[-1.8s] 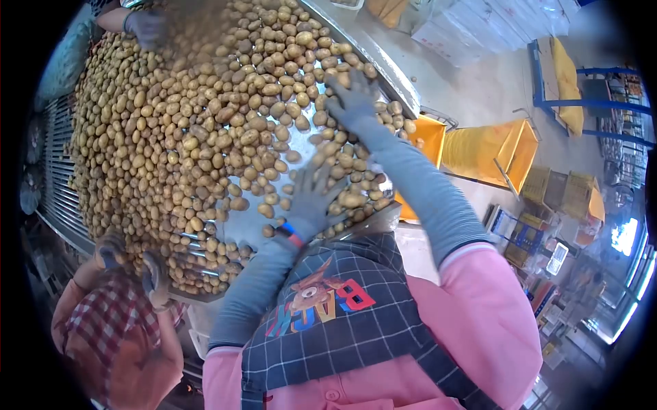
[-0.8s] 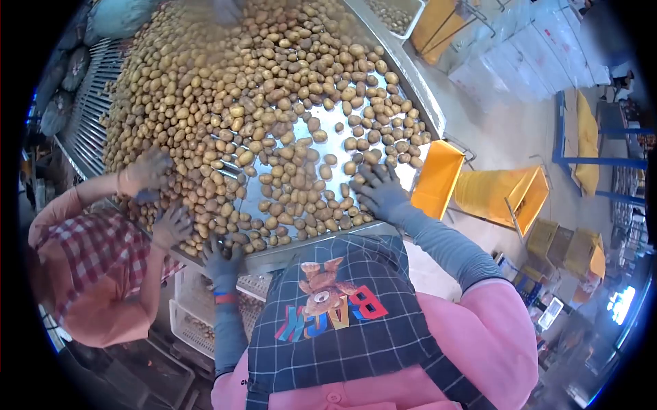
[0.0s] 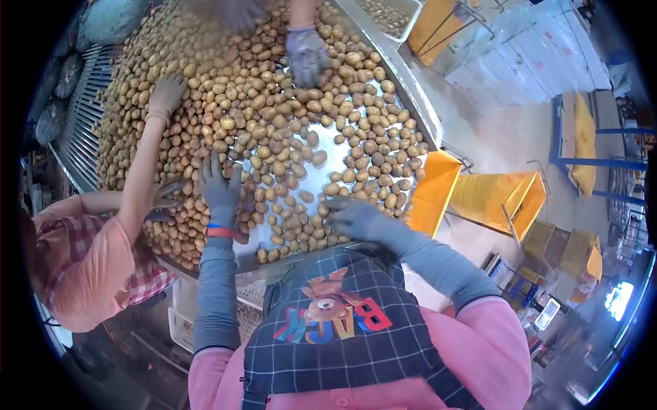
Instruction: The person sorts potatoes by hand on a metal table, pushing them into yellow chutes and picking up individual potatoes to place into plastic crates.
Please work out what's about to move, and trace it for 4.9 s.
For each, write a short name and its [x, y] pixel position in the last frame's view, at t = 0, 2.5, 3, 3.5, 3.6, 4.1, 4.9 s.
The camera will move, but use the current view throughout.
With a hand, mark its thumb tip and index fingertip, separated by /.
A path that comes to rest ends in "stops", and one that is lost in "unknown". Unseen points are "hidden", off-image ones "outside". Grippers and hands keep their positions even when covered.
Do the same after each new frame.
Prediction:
loose potatoes: [328, 184] [341, 119] [342, 137] [320, 140] [320, 140] [320, 140] [270, 198]
handful of potatoes: hidden [276, 198] [291, 207] [296, 216] [299, 210] [294, 225] [204, 361]
greenish potato: hidden hidden hidden [329, 137] [306, 170] hidden hidden
left hand: [239, 171]/[222, 155] [299, 190]/[293, 177] [313, 201]/[300, 188] [314, 212]/[311, 193] [315, 208]/[313, 189] [314, 224]/[302, 204] [199, 371]/[195, 352]
right hand: [334, 220]/[327, 208] [324, 63]/[335, 49] [384, 94]/[382, 78] [322, 147]/[323, 137] [310, 174]/[306, 162] [279, 206]/[275, 186] [303, 185]/[288, 173]

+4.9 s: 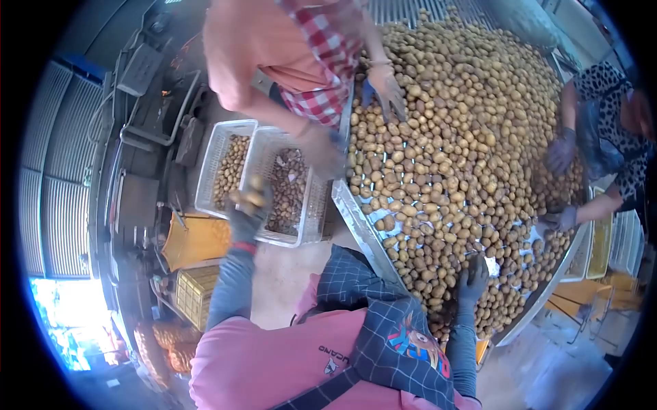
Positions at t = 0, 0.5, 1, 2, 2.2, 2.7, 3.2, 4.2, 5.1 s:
loose potatoes: [462, 251] [478, 282] [497, 297] [491, 309] [485, 302] [509, 307] [496, 296] [480, 298] [502, 288]
left hand: [234, 192]/[256, 184] [396, 243]/[413, 212] [448, 325]/[476, 320] [442, 297]/[463, 300] [396, 268]/[424, 271] [440, 313]/[453, 316] [420, 298]/[450, 290] [396, 244]/[423, 221] [514, 249]/[525, 245]
right hand: [469, 269]/[477, 256] [416, 292]/[423, 276] [519, 300]/[527, 294] [471, 319]/[481, 305] [489, 316]/[503, 304] [465, 286]/[477, 271] [509, 276]/[521, 272] [495, 307]/[507, 298] [510, 254]/[522, 253]

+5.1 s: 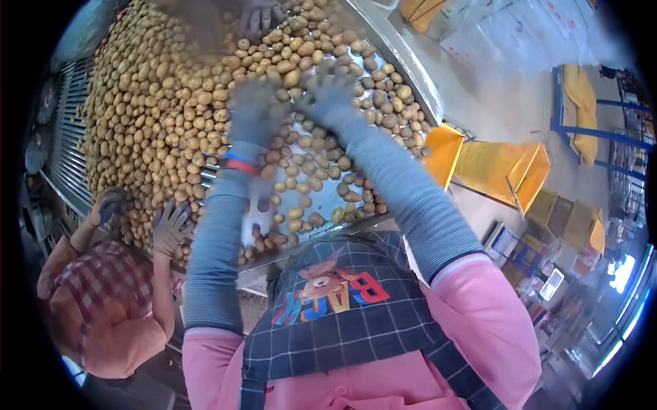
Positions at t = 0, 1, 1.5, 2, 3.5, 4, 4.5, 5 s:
loose potatoes: [318, 149] [342, 161] [349, 156] [347, 174] [325, 171] [377, 135] [357, 170] [336, 169]
left hand: [281, 105]/[276, 89] [315, 225]/[307, 190] [237, 137]/[226, 113] [272, 253]/[261, 229] [304, 244]/[300, 211] [334, 190]/[342, 177] [293, 250]/[287, 214] [200, 116]/[176, 106]
right hand: [298, 101]/[307, 76] [394, 127]/[392, 105] [317, 190]/[307, 170] [331, 231]/[316, 218] [381, 178]/[366, 161] [298, 113]/[301, 91] [381, 176]/[373, 167] [370, 177]/[361, 151]

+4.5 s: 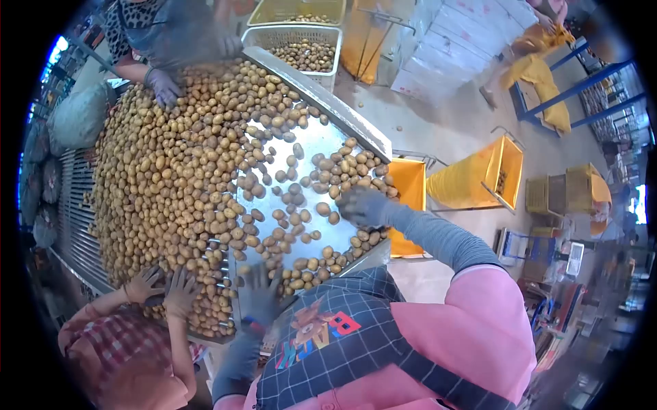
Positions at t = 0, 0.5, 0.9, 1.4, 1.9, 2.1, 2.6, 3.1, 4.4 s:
loose potatoes: [313, 210] [309, 224] [298, 223] [299, 237] [298, 227] [308, 205] [292, 198] stops
left hand: [294, 299]/[281, 268] [197, 199]/[177, 192] [278, 219]/[259, 203] [267, 294]/[254, 280] [261, 275]/[258, 265] [285, 273]/[281, 264] [298, 243]/[299, 231] [303, 232]/[302, 216] [306, 236]/[296, 213]
right hand: [351, 218]/[343, 212] [342, 221]/[329, 202] [272, 167]/[272, 146] [349, 237]/[343, 233] [326, 262]/[317, 250] [324, 259]/[315, 246] stops

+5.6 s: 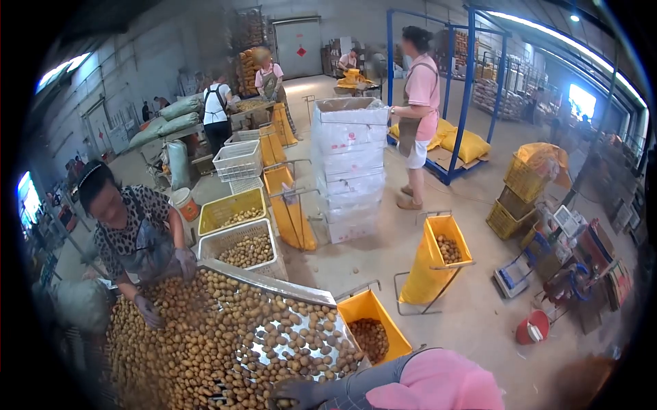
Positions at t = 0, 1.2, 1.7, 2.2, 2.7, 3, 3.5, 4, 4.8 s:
loose potatoes: [282, 354] [282, 354] [282, 354] [300, 377] [318, 359] [301, 360] [316, 366] [306, 373] [292, 376]
small handful of potatoes: [284, 404] outside hidden hidden hidden hidden hidden hidden hidden
left hand: [287, 386]/[265, 373] outside unknown
right hand: [287, 407]/[274, 395] [329, 392]/[321, 386] [312, 402]/[300, 395] outside [319, 335]/[312, 335] [258, 335]/[255, 324] [301, 329]/[296, 327] [335, 384]/[322, 382] outside

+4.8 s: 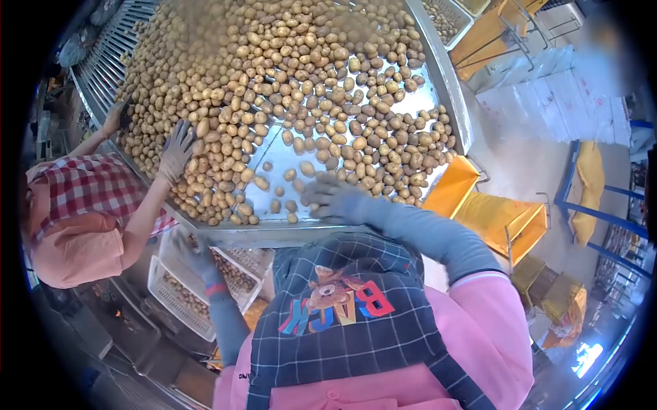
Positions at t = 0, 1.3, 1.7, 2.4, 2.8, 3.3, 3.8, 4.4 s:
loose potatoes: [354, 159] [353, 150] [340, 162] stops
left hand: [198, 237]/[177, 232] [338, 187]/[333, 159] [228, 192]/[206, 178] [250, 202]/[231, 188] [249, 203]/[233, 187] [251, 203]/[236, 187] [249, 202]/[229, 188] [344, 226]/[339, 186]
right hand: [323, 220]/[311, 212] [369, 137]/[373, 117] [402, 175]/[403, 160] outside outside unknown

